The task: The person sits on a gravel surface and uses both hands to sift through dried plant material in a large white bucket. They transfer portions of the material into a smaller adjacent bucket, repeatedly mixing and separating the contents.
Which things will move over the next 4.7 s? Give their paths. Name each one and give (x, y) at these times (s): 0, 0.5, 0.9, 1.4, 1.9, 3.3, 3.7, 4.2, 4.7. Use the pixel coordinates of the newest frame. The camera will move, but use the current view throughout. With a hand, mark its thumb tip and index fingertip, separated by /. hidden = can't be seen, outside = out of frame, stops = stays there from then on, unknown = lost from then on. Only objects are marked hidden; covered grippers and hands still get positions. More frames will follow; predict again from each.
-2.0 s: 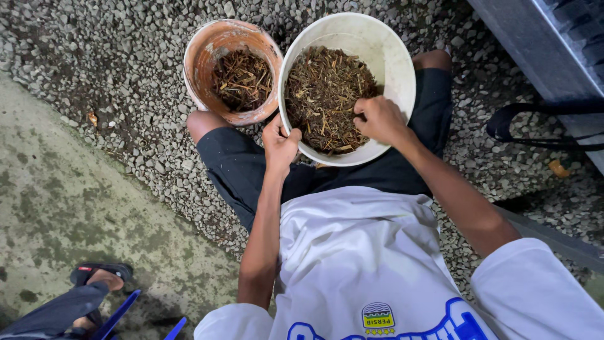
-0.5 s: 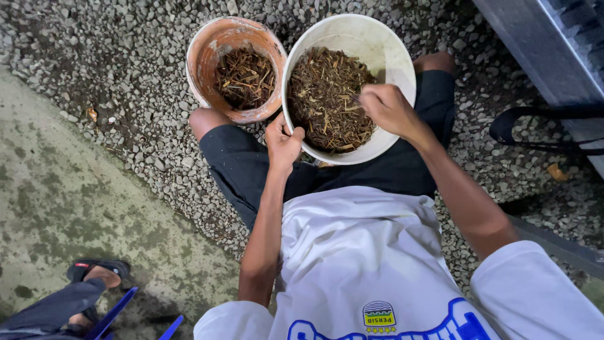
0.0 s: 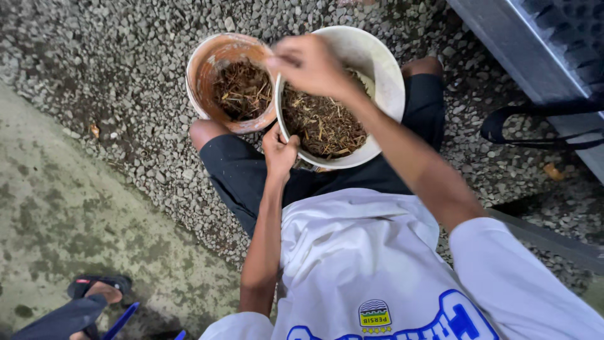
large white bucket of dried plant material: (340, 98) (342, 97) (340, 98) (339, 98) (327, 97) (342, 76) (343, 94) (351, 98) (354, 105)
left hand: (295, 139)/(296, 128) (297, 137)/(295, 133) (296, 139)/(294, 135) (295, 141)/(295, 129) (285, 134)/(281, 120) (275, 99)/(281, 110) (286, 89)/(285, 94) (299, 142)/(297, 140) (306, 154)/(304, 150)
right hand: (271, 64)/(276, 63) (364, 131)/(361, 126) (363, 117)/(361, 115) (298, 73)/(297, 63) (385, 72)/(392, 87) (415, 63)/(412, 82) (406, 70)/(404, 92) (424, 73)/(429, 90) (325, 89)/(326, 76)

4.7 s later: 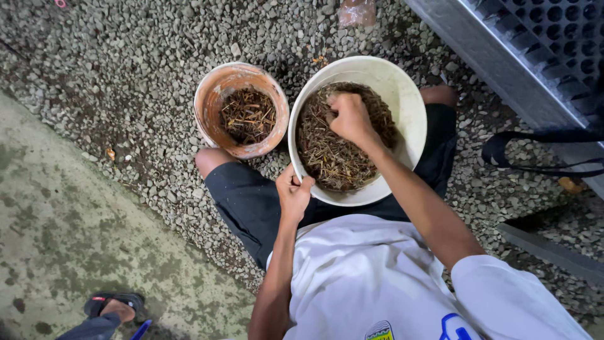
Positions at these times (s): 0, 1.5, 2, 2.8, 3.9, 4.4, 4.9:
small bunch of dried twigs: hidden hidden (399, 128) (411, 120) (286, 108) hidden hidden
right hand: (329, 114)/(329, 102) (396, 129)/(391, 114) (397, 129)/(398, 124) (405, 121)/(413, 120) (283, 72)/(274, 73) (380, 97)/(371, 93) (380, 103)/(373, 92)

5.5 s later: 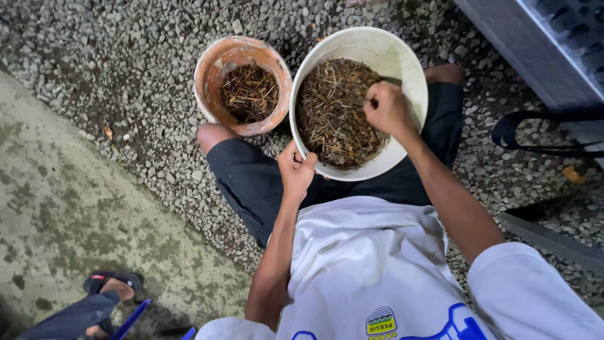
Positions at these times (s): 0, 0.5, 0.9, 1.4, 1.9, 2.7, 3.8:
right hand: (368, 101)/(370, 100) (310, 58)/(296, 53) (329, 43)/(323, 45) (342, 106)/(340, 97) (324, 102)/(320, 104) (369, 94)/(362, 93) (310, 117)/(314, 111)

